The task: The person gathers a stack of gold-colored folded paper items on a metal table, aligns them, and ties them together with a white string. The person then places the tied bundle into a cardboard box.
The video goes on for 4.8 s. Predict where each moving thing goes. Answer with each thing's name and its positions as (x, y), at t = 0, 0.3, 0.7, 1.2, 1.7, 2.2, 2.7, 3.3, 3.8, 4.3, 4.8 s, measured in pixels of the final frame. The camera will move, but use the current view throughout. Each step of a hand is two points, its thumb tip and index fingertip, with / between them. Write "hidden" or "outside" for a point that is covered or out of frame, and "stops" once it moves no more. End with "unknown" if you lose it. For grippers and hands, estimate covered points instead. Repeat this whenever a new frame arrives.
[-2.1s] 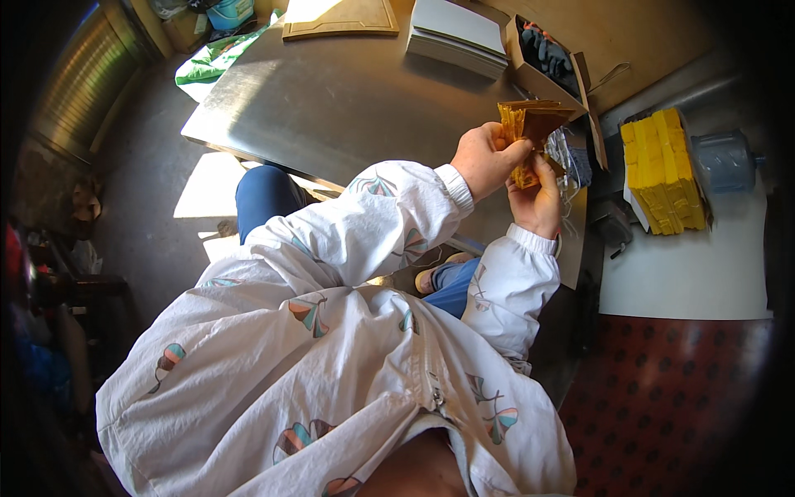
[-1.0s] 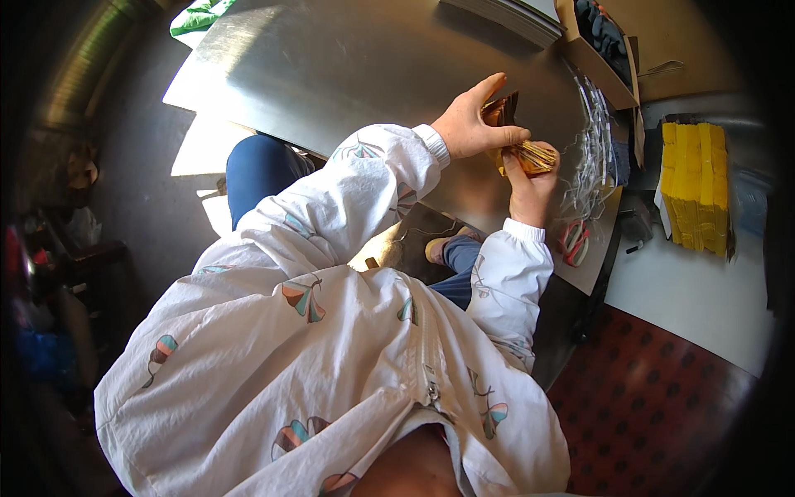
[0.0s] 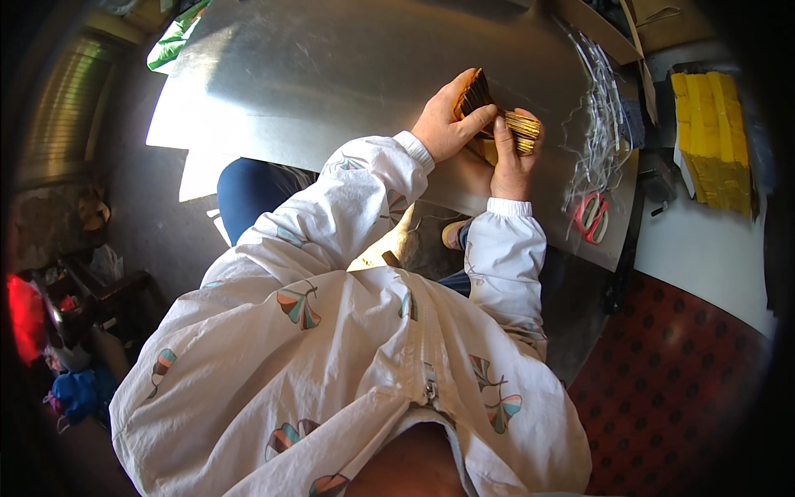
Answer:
stack of folded gold paper: (494, 122) (495, 116) (496, 113) (490, 113) (489, 114) (487, 117) (552, 102) (562, 114) (526, 128) (451, 98) (436, 104)
left hand: (491, 114)/(472, 76) (488, 103)/(467, 70) (489, 101)/(474, 68) (462, 139)/(475, 68) (463, 123)/(464, 83) (458, 125)/(467, 87) (515, 96)/(520, 65) (565, 133)/(542, 108) (517, 125)/(518, 120) (434, 93)/(443, 93) (421, 100)/(430, 101)
right hand: (502, 120)/(517, 108) (508, 109)/(517, 103) (510, 106)/(517, 103) (507, 105)/(512, 109) (502, 107)/(511, 109) (485, 139)/(502, 118) (562, 132)/(563, 112) (570, 152)/(568, 116) (527, 155)/(546, 129) (585, 209)/(590, 201) (563, 146)/(560, 148)

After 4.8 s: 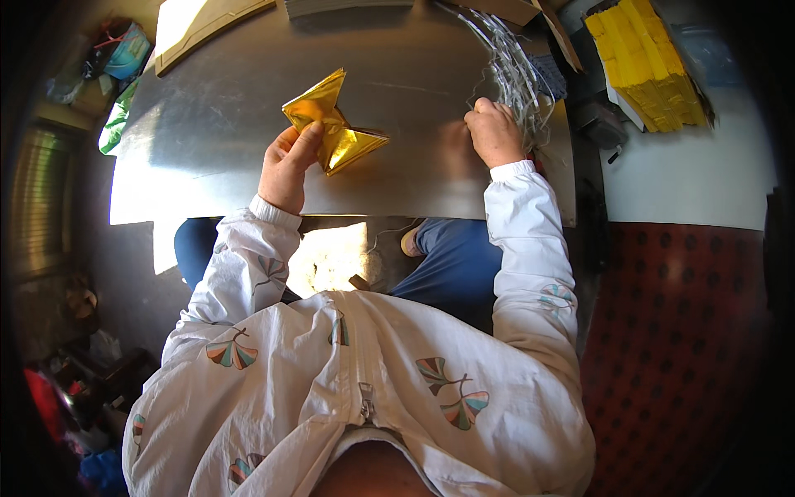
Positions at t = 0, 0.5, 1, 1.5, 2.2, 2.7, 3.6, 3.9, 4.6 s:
stack of folded gold paper: (330, 124) (323, 127) (329, 138) (333, 140) (380, 137) (393, 149) (403, 157) (407, 165) (405, 184)
white string: hidden (575, 78) (529, 164) (603, 116) (419, 164) (418, 133) (410, 163) (422, 179) (416, 205)
left hand: (313, 126)/(326, 123) (300, 129)/(317, 126) (308, 138)/(325, 139) (312, 142)/(327, 142) (369, 131)/(378, 138) (381, 144)/(391, 146) (387, 148)/(400, 159) (391, 152)/(403, 166) (396, 178)/(408, 180)
right hand: (477, 123)/(475, 125) (583, 84)/(581, 81) (528, 169)/(535, 168) (618, 128)/(613, 127) (492, 152)/(489, 158) (440, 143)/(405, 123) (448, 183)/(393, 160) (456, 183)/(394, 170) (459, 191)/(406, 176)

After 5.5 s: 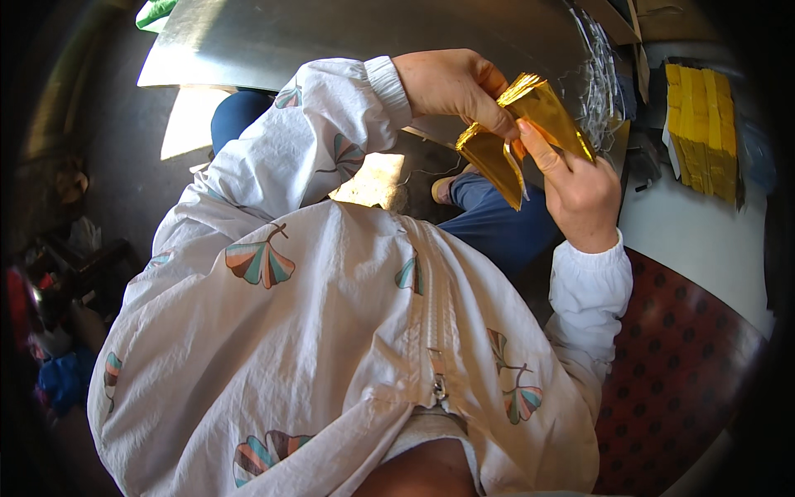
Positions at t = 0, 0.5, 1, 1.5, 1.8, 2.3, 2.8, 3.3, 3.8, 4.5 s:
stack of folded gold paper: (519, 134) (515, 133) (516, 142) (517, 140) (516, 132) (493, 125) (521, 176) (519, 189) (527, 194) (512, 123)
white string: (513, 159) (507, 158) (505, 164) (505, 160) (506, 152) (518, 144) (530, 127) (523, 152) (515, 175) (497, 151)
left hand: (515, 136)/(516, 123) (513, 135)/(511, 124) (509, 149)/(512, 134) (512, 148)/(516, 133) (512, 141)/(515, 123) (492, 123)/(492, 105) (506, 178)/(513, 149) (499, 193)/(520, 154) (516, 190)/(561, 92) (507, 129)/(514, 94)
right hand: (569, 162)/(529, 127) (548, 159)/(517, 124) (538, 163)/(517, 131) (539, 156)/(525, 127) (539, 147)/(524, 117) (544, 182)/(541, 142) (547, 102)/(549, 103) (553, 103)/(544, 116) (508, 117)/(486, 111) (529, 139)/(520, 126)

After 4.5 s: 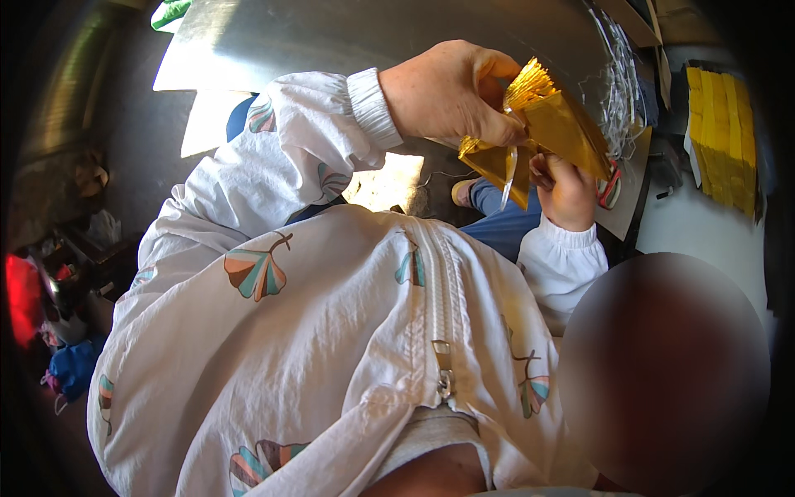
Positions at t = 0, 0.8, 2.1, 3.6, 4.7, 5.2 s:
stack of folded gold paper: (527, 134) (508, 129) (497, 108) (524, 87) (530, 80) (526, 75)
white string: (512, 162) (504, 156) (490, 141) (504, 96) hidden (493, 79)
left hand: (521, 141)/(529, 102) (506, 132)/(510, 114) (484, 114)/(471, 88) (516, 102)/(503, 76) (520, 89)/(511, 69) (527, 84)/(520, 60)
right hand: (545, 149)/(537, 135) (540, 152)/(526, 152) (502, 118)/(501, 124) (502, 104)/(506, 98) (481, 91)/(487, 107) (458, 102)/(468, 101)

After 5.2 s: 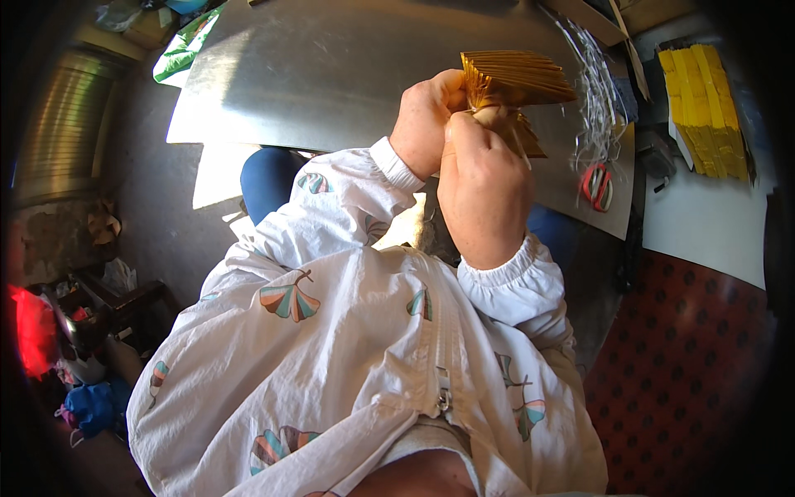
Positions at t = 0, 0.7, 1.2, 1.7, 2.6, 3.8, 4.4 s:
stack of folded gold paper: (501, 102) (498, 107) (498, 123) (504, 135) (504, 137) (501, 120) (496, 108)
white string: (472, 112) (446, 112) (458, 117) (464, 121) (473, 129) (467, 118) (462, 118)
left hand: (502, 111)/(494, 89) (495, 111)/(491, 94) (494, 127)/(491, 113) (496, 134)/(494, 123) (509, 143)/(501, 130) (496, 125)/(495, 116) (500, 118)/(493, 104)
right hand: (445, 138)/(453, 135) (518, 142)/(522, 135) (522, 145)/(518, 132) (532, 141)/(533, 136) (527, 130)/(526, 120) (492, 168)/(500, 125) (468, 163)/(470, 106)

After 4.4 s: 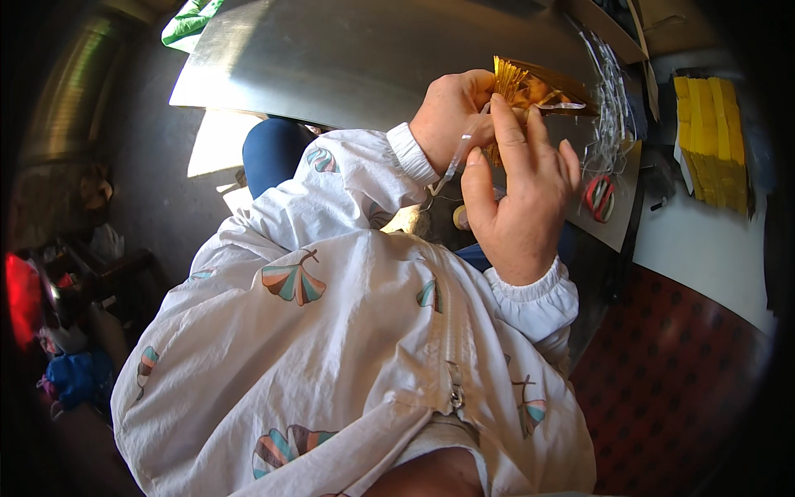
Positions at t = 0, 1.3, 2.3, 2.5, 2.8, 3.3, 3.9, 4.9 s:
stack of folded gold paper: (522, 107) (523, 112) (525, 113) (527, 110) (534, 111) (537, 112) (529, 123) (520, 126)
white string: (486, 112) (483, 139) (498, 117) (500, 114) (509, 116) (543, 109) (523, 103) (509, 135)
left hand: (522, 117)/(516, 103) (518, 136)/(512, 112) (522, 149)/(521, 109) (517, 148)/(520, 112) (520, 149)/(525, 121) (529, 113)/(535, 119) (534, 111)/(535, 123) (517, 111)/(518, 124)
right hand: (488, 157)/(498, 101) (490, 155)/(496, 123) (502, 152)/(505, 121) (499, 148)/(506, 124) (501, 142)/(512, 135) (498, 144)/(505, 124) (485, 150)/(490, 129) (495, 186)/(501, 170)

